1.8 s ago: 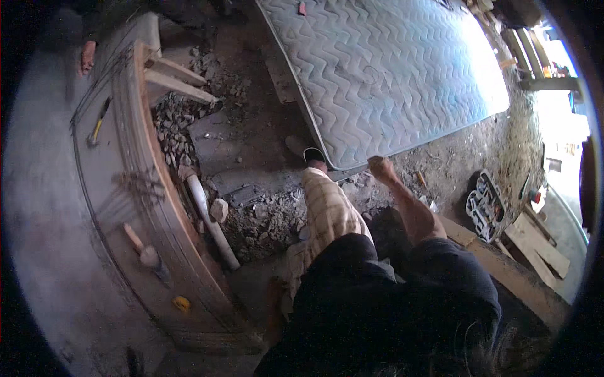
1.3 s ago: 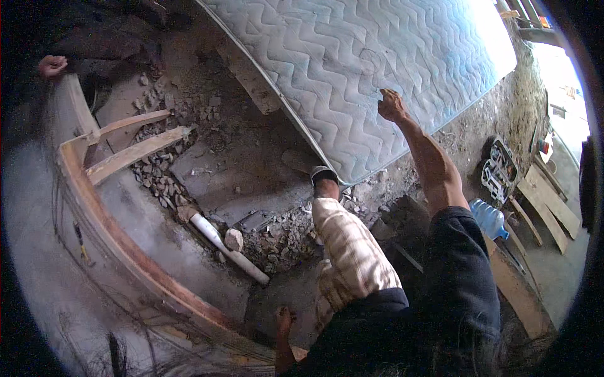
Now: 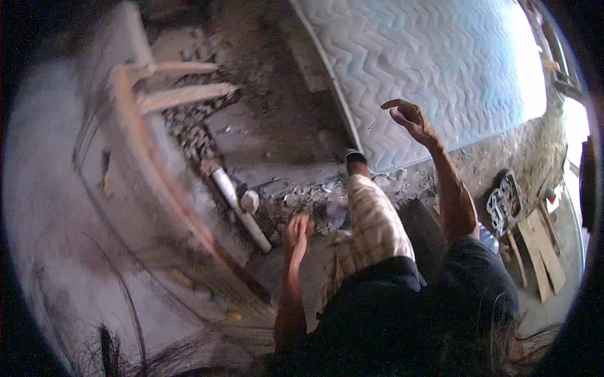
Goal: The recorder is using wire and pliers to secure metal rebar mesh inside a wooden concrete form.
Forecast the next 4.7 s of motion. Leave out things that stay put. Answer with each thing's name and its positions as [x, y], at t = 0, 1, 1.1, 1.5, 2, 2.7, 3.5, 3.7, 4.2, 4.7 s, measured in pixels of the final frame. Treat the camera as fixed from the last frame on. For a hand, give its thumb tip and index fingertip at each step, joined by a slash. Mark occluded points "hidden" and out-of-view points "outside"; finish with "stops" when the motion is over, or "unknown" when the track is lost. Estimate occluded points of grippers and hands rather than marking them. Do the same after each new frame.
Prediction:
short piece of thin tie wire: [376, 121] hidden hidden hidden hidden hidden hidden hidden hidden [279, 343]
left hand: [302, 220]/[306, 219] [233, 368]/[233, 361] [227, 371]/[228, 367] [241, 356]/[238, 353] [301, 329]/[294, 332] [308, 326]/[305, 327] [308, 334]/[300, 336] [314, 331]/[306, 330] [274, 349]/[266, 353] [287, 337]/[281, 338]
right hand: [392, 117]/[390, 112] [235, 347]/[230, 332] [209, 336]/[206, 324] [186, 277]/[187, 270] [231, 304]/[235, 299] [239, 319]/[243, 304] [211, 328]/[213, 329] [218, 328]/[218, 327] [259, 353]/[264, 353] [268, 348]/[271, 346]

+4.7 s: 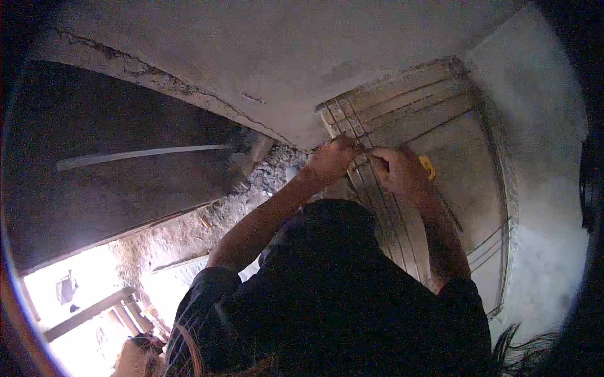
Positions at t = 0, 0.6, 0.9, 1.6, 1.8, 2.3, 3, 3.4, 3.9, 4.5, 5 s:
short piece of thin tie wire: [363, 153] [358, 163] [353, 139] [353, 130] [353, 129] [346, 130] [341, 128] [341, 118] [346, 117] [336, 117] [331, 121]
left hand: [349, 160]/[360, 148] [350, 157]/[344, 155] [338, 135]/[339, 130] [338, 129]/[340, 122] [340, 137]/[341, 122] [330, 122]/[332, 120] [342, 126]/[339, 122] [342, 126]/[329, 111] [346, 121]/[344, 112] [309, 139]/[310, 136] [329, 125]/[332, 117]
right hand: [381, 158]/[377, 154] [376, 163]/[373, 160] [375, 146]/[373, 144] [363, 126]/[364, 124] [361, 128]/[364, 126] [354, 130]/[361, 124] [340, 119]/[346, 127] [347, 116]/[350, 113] [344, 121]/[347, 118] [337, 124]/[342, 120] [337, 124]/[348, 129]

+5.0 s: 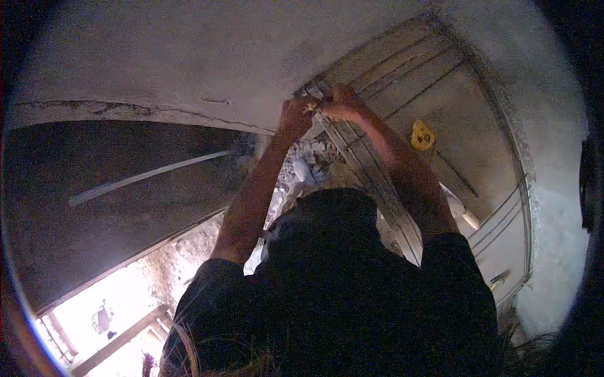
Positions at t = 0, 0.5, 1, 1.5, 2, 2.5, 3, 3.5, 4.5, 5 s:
yellow-handled claw hammer: [496, 282] [496, 282] [496, 282] [496, 282] [496, 282] [496, 282] [494, 295] [487, 311] [310, 149] [323, 146]
left hand: [314, 111]/[315, 102] [316, 101]/[314, 93] [317, 102]/[315, 94] [311, 95]/[312, 84] [326, 90]/[324, 84] [323, 91]/[320, 82] [319, 97]/[313, 94] [327, 91]/[322, 88] [337, 93]/[338, 80] [342, 94]/[340, 89]
right hand: [320, 108]/[332, 111] [314, 106]/[325, 111] [395, 155]/[398, 148] [435, 272]/[445, 282] [442, 291]/[443, 299] [463, 278]/[472, 278] [477, 294]/[480, 297] [476, 290]/[486, 286] [327, 160]/[331, 146] [336, 159]/[339, 152]

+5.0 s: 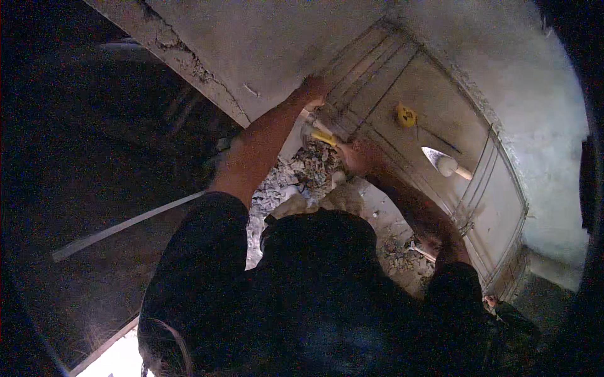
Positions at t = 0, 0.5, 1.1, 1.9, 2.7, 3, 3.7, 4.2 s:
yellow-handled claw hammer: [327, 139] [311, 157] [324, 137] [464, 130] [455, 110] [459, 114] [458, 115] [456, 118]
left hand: [320, 99]/[316, 95] [319, 97]/[316, 94] [320, 96]/[317, 91] [308, 105]/[305, 97] [295, 106]/[294, 102] [300, 99]/[296, 93] [305, 103]/[299, 97] [291, 108]/[289, 99]
right hand: [337, 152]/[335, 146] [329, 159]/[329, 151] [337, 150]/[337, 142] [457, 149]/[462, 144] [452, 113]/[453, 106] [457, 130]/[454, 128] [458, 136]/[457, 132] [464, 147]/[464, 145]

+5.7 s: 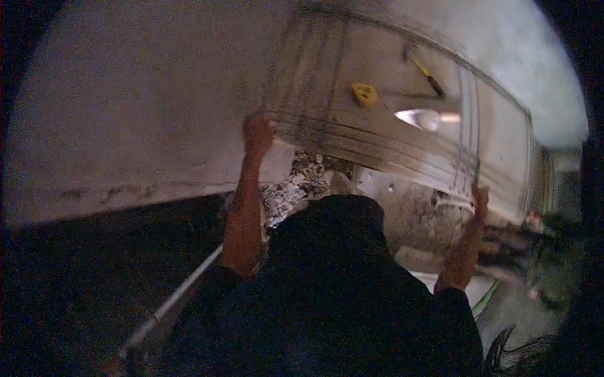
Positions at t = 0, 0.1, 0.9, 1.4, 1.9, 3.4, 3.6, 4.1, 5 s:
long metal pliers: [477, 182] [476, 164] [282, 104] [264, 92] [264, 95] [269, 95] [267, 99] [275, 108] [279, 99]
left hand: [271, 127]/[263, 117] [259, 123]/[255, 116] [259, 119]/[253, 110] [252, 109]/[247, 104] [254, 109]/[252, 103] [259, 105]/[254, 101] [262, 107]/[256, 104] [261, 105]/[256, 102] [285, 101]/[262, 98]
right hand: [469, 185]/[478, 185] [473, 166]/[472, 170] [314, 83]/[288, 88] [282, 87]/[259, 95] [278, 91]/[262, 92] [283, 95]/[267, 88] [282, 97]/[270, 90] [282, 97]/[278, 91] [280, 88]/[261, 92]

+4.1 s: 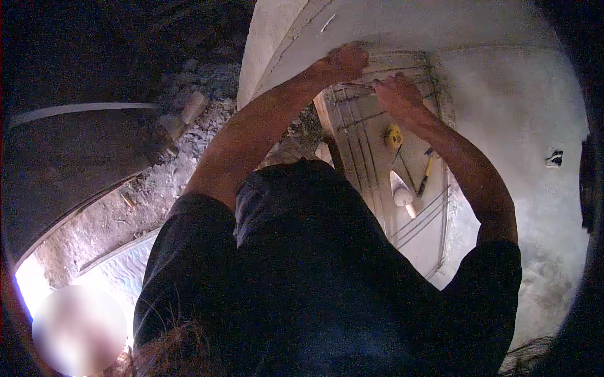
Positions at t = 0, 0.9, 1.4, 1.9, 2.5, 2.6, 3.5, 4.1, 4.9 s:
long metal pliers: [371, 85] [377, 85] [382, 89] [388, 92] [386, 95] [386, 89] [392, 104] [391, 95] [392, 91]
left hand: [358, 69]/[358, 63] [366, 88]/[360, 66] [379, 98]/[378, 83] [378, 94]/[378, 85] [380, 98]/[377, 86] [382, 94]/[377, 83] [384, 103]/[379, 94] [384, 101]/[386, 85] [381, 97]/[382, 89]
right hand: [383, 88]/[383, 82] [393, 85]/[383, 68] [380, 94]/[386, 95] [406, 93]/[398, 80] [388, 107]/[390, 105] [390, 97]/[392, 81] [392, 100]/[400, 103] [396, 98]/[399, 87] [395, 95]/[403, 85]

